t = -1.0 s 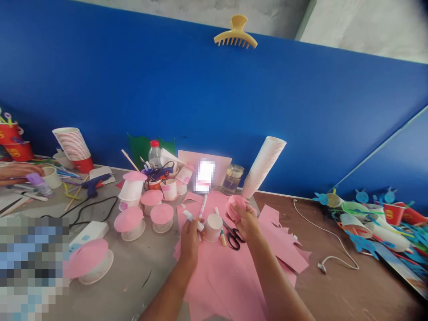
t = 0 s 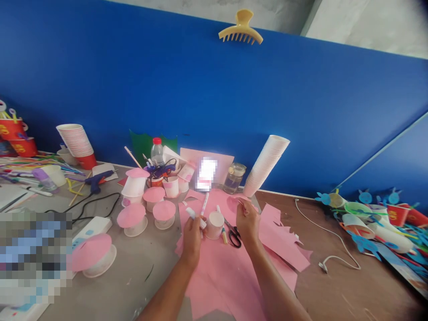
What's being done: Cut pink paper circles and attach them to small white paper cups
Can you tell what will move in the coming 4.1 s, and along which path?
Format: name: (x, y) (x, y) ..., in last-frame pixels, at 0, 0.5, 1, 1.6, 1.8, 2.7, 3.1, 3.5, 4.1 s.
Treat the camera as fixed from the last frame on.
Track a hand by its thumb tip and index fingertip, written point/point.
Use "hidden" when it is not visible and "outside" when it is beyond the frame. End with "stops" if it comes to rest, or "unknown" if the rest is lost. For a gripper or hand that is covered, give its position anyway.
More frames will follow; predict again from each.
white glue stick: (196, 218) (196, 218) (200, 218) (220, 235) (222, 236) (240, 236) (262, 229) (248, 228) (253, 226)
pink paper circle: (239, 202) (218, 212) (224, 220) (235, 233) (237, 228) (238, 246) (228, 243) (233, 246) (227, 243)
left hand: (200, 216)/(204, 221) (200, 214)/(204, 221) (203, 216)/(208, 219) (226, 238)/(233, 239) (227, 236)/(234, 237) (239, 253)/(242, 245) (228, 240)/(222, 222) (228, 238)/(220, 222) (230, 240)/(231, 233)
right hand: (239, 205)/(233, 199) (226, 209)/(218, 202) unknown

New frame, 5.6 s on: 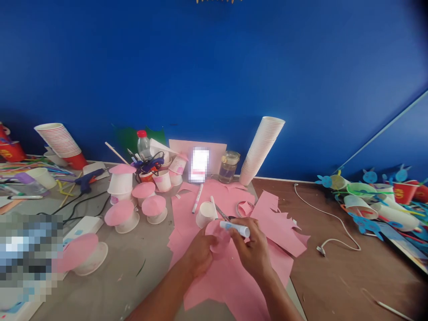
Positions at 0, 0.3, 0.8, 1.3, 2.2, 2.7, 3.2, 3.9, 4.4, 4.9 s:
white glue stick: (235, 229) (226, 230) (224, 233) (240, 224) (232, 225) (224, 230) (235, 223) (232, 228) (239, 221) (233, 215)
left hand: (222, 242)/(224, 221) (222, 241)/(224, 224) (220, 240)/(221, 224) (219, 237)/(220, 222) (217, 236)/(219, 219) (221, 235)/(220, 230) (222, 244)/(224, 228) (221, 248)/(227, 235) (222, 250)/(232, 234) (225, 250)/(234, 231)
right hand: (233, 227)/(231, 224) (223, 228)/(221, 226) (221, 232)/(219, 230) (237, 222)/(236, 220) (231, 221)/(230, 219) (221, 230)/(218, 228) (229, 223)/(228, 220) (229, 226)/(227, 225) (237, 221)/(236, 215) (229, 225)/(227, 208)

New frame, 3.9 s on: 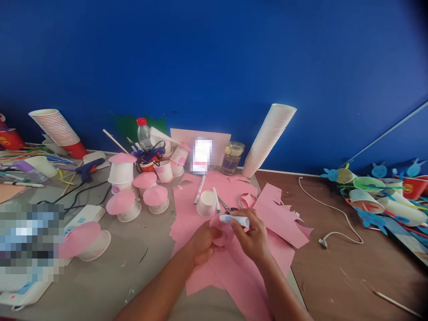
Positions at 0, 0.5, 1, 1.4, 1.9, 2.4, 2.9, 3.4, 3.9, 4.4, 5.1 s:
white glue stick: (235, 220) (242, 213) (236, 207) (244, 204) (244, 210) (253, 207) (232, 221) (238, 215) (226, 223) (233, 220) (230, 225)
pink paper circle: (221, 229) (224, 232) (226, 232) (230, 222) (224, 220) (221, 221) (219, 219) (222, 219) (221, 218) (221, 221) (222, 232)
left hand: (223, 239)/(229, 227) (224, 241)/(235, 226) (227, 241)/(237, 223) (232, 232)/(232, 226) (229, 221)/(230, 222) (221, 219)/(222, 227) (221, 222)/(221, 228) (222, 222)/(225, 227) (222, 221)/(223, 226) (221, 225)/(221, 225) (226, 228)/(227, 225)
right hand: (232, 218)/(230, 217) (240, 213)/(239, 207) (232, 217)/(230, 200) (239, 210)/(239, 198) (237, 215)/(242, 204) (244, 215)/(250, 202) (229, 222)/(226, 218) (235, 213)/(233, 208) (224, 223)/(220, 219) (232, 220)/(229, 214) (229, 226)/(225, 222)

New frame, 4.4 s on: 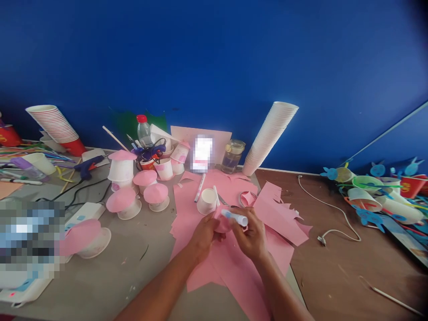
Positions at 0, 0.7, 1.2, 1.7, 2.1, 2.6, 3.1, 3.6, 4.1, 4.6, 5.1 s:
white glue stick: (235, 218) (232, 223) (264, 200) (243, 205) (244, 207) (242, 217) (231, 220) (249, 213) (246, 208) (236, 217) (240, 204)
pink paper circle: (222, 218) (223, 230) (227, 227) (229, 225) (224, 218) (223, 218) (221, 216) (224, 222) (226, 222) stops
left hand: (222, 223)/(222, 223) (227, 226)/(228, 223) (226, 232)/(233, 223) (230, 229)/(230, 228) (229, 220)/(230, 225) (222, 224)/(226, 225) (226, 217)/(220, 227) (223, 222)/(224, 225) (223, 227)/(221, 230) (225, 229)/(225, 229) (227, 230)/(231, 231)
right hand: (234, 218)/(231, 212) (231, 224)/(226, 219) (257, 201)/(256, 192) (237, 210)/(237, 200) (238, 210)/(241, 200) (241, 217)/(237, 210) (229, 220)/(225, 215) (246, 211)/(242, 207) (242, 211)/(239, 205) (234, 215)/(231, 211) (237, 205)/(236, 197)

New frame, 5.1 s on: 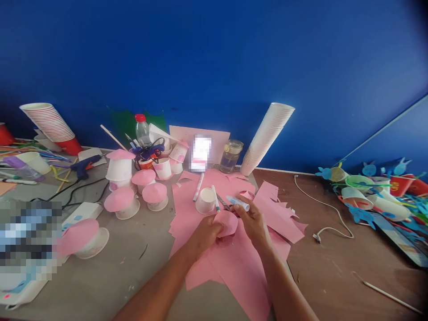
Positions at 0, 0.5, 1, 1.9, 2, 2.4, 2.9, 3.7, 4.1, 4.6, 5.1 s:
white glue stick: (238, 203) (240, 205) (241, 207) (250, 207) (242, 213) (230, 215) (229, 219) (246, 203) (238, 205) (243, 205) (239, 215)
left hand: (226, 229)/(230, 230) (226, 223)/(226, 225) (226, 219)/(228, 216) (222, 222)/(221, 221) (223, 223)/(222, 221) (224, 227)/(226, 224) (226, 229)/(229, 225) (224, 233)/(229, 228) (222, 232)/(229, 225) (229, 221)/(227, 226) (223, 224)/(227, 221)
right hand: (236, 204)/(235, 196) (237, 208)/(235, 201) (238, 208)/(239, 200) (243, 208)/(241, 203) (239, 212)/(235, 208) (228, 214)/(225, 210) (225, 219)/(221, 216) (242, 204)/(240, 198) (232, 211)/(232, 199) (237, 209)/(239, 198) (236, 216)/(233, 210)

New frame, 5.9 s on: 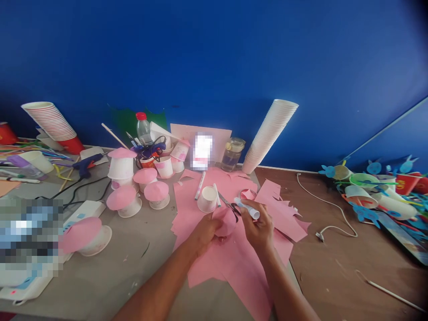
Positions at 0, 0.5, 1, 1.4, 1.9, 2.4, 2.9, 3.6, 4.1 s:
white glue stick: (247, 209) (233, 215) (229, 220) (255, 199) (238, 203) (237, 204) (236, 203) (257, 186) (219, 182)
pink paper circle: (224, 221) (221, 221) (222, 224) (226, 221) (227, 219) (223, 218) (222, 217) (203, 200) (208, 186)
left hand: (226, 225)/(228, 218) (225, 227)/(229, 219) (229, 223)/(229, 222) (227, 226)/(230, 217) (228, 219)/(232, 216) (227, 214)/(231, 211) (227, 212)/(229, 217) (208, 205)/(204, 194) (209, 206)/(200, 190)
right hand: (240, 209)/(238, 204) (230, 213)/(227, 210) (225, 218)/(220, 216) (251, 200)/(250, 193) (235, 211)/(233, 197) (235, 211)/(231, 197) (234, 214)/(232, 198) (252, 190)/(256, 177) (222, 192)/(211, 178)

